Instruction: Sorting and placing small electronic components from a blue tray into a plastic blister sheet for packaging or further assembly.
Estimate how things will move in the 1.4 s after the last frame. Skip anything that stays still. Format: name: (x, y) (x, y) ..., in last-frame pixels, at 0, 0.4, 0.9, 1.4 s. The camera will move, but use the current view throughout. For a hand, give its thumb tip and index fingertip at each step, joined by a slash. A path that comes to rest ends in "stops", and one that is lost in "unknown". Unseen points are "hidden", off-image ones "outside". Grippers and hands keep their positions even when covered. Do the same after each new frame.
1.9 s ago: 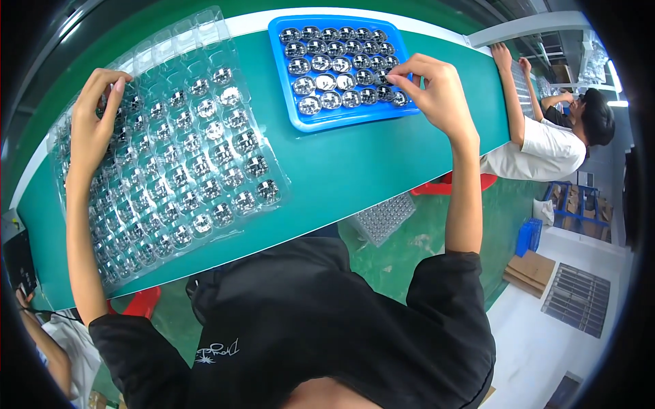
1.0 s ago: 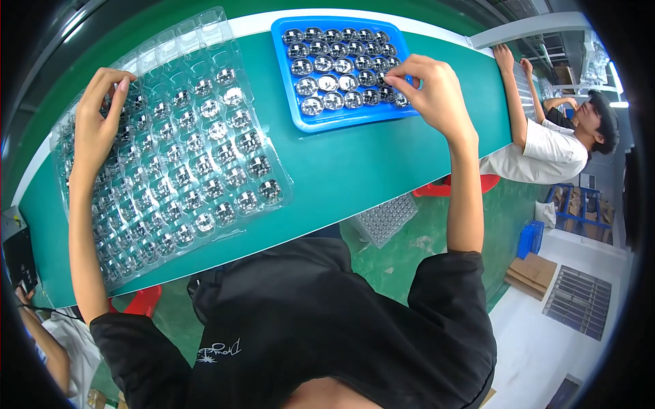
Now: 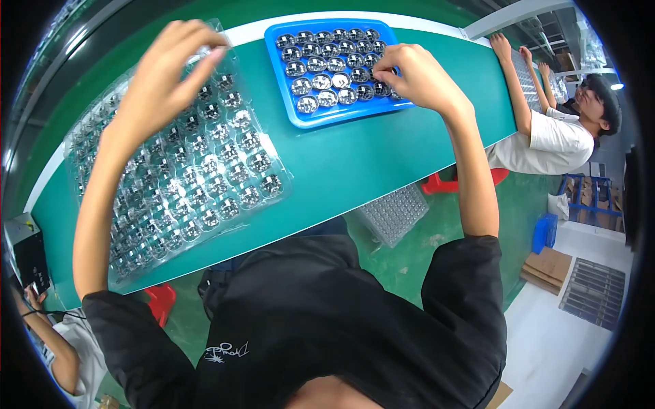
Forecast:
blue plastic tray of round components: (336, 70) (339, 71) (328, 62) outside
left hand: (215, 53)/(216, 44) (270, 27)/(264, 25) (266, 19)/(263, 21) outside
right hand: (382, 74)/(381, 71) (390, 114)/(411, 72) (376, 103)/(397, 68) (322, 13)/outside

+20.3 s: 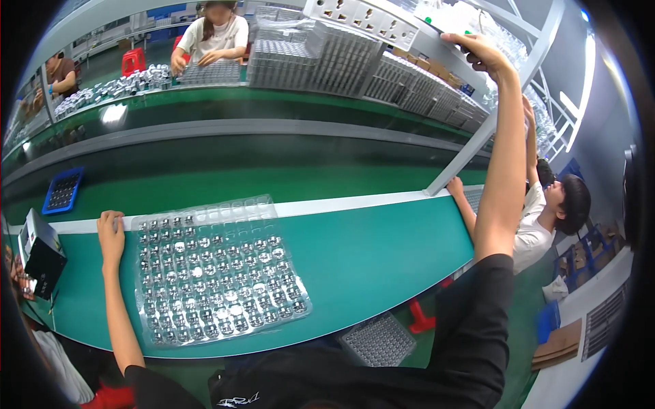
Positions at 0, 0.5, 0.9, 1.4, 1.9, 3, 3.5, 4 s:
black smartphone: (450, 39) (458, 32) (467, 22) (470, 23) (468, 21) (458, 34) hidden hidden
right hand: (444, 39)/(452, 44) (444, 51)/(477, 34) (446, 38)/(488, 27) (447, 39)/(493, 30) (447, 39)/(490, 27) (438, 18)/(446, 29) (446, 73)/(447, 79) (353, 179)/(355, 186)

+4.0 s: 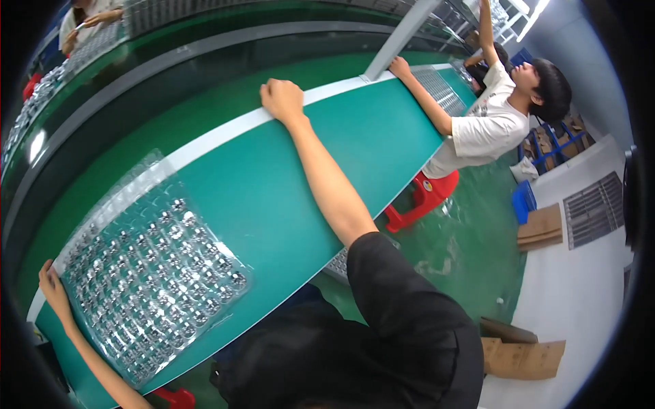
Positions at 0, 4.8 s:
left hand: (50, 270)/(48, 261) (21, 268)/(32, 264)
right hand: (264, 85)/(270, 93) (524, 341)/(517, 324)

